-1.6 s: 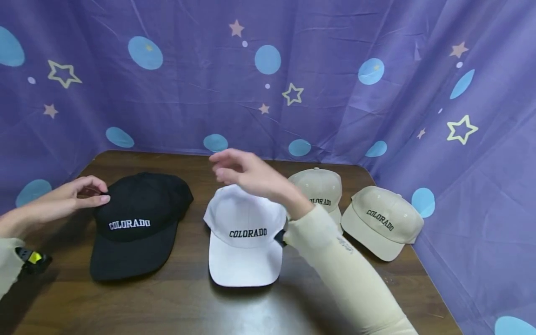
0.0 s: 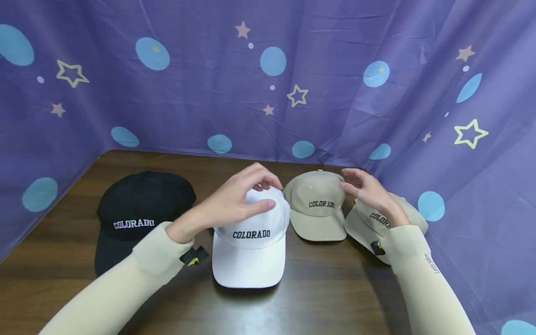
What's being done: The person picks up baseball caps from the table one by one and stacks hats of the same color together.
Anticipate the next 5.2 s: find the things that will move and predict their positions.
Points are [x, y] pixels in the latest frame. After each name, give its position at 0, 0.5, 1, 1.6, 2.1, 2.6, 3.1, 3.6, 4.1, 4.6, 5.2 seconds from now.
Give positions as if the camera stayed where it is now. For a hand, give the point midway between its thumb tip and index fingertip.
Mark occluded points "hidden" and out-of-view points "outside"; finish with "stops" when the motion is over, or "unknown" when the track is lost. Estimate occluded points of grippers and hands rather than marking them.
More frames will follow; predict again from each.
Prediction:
beige baseball cap: [317, 205] [317, 205] [317, 206] [316, 218] [321, 229] [323, 236] [321, 232] [319, 240] stops
beige baseball cap: [377, 223] [377, 223] [377, 223] [377, 223] [377, 223] [377, 223] [377, 223] [377, 223] [377, 223] [383, 241] [389, 241]
left hand: [272, 197] [315, 216] [306, 213] [309, 196] [311, 201] [309, 207] [311, 197] [315, 194] [338, 210] [342, 221] [343, 213]
right hand: [336, 177] [327, 176] [327, 181] [332, 193] [337, 202] [336, 206] [336, 204] [366, 194] [405, 204] [406, 213] [428, 216]

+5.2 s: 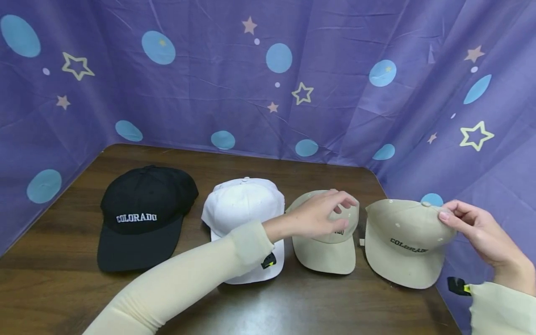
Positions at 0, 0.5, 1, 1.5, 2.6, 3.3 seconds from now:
beige baseball cap: [407, 242] [393, 246] [362, 249] [341, 249] [329, 233] hidden
left hand: [347, 213] [363, 207] [353, 220] [341, 211] [316, 197] unknown
right hand: [432, 217] [424, 218] [391, 217] [373, 217] [348, 207] unknown

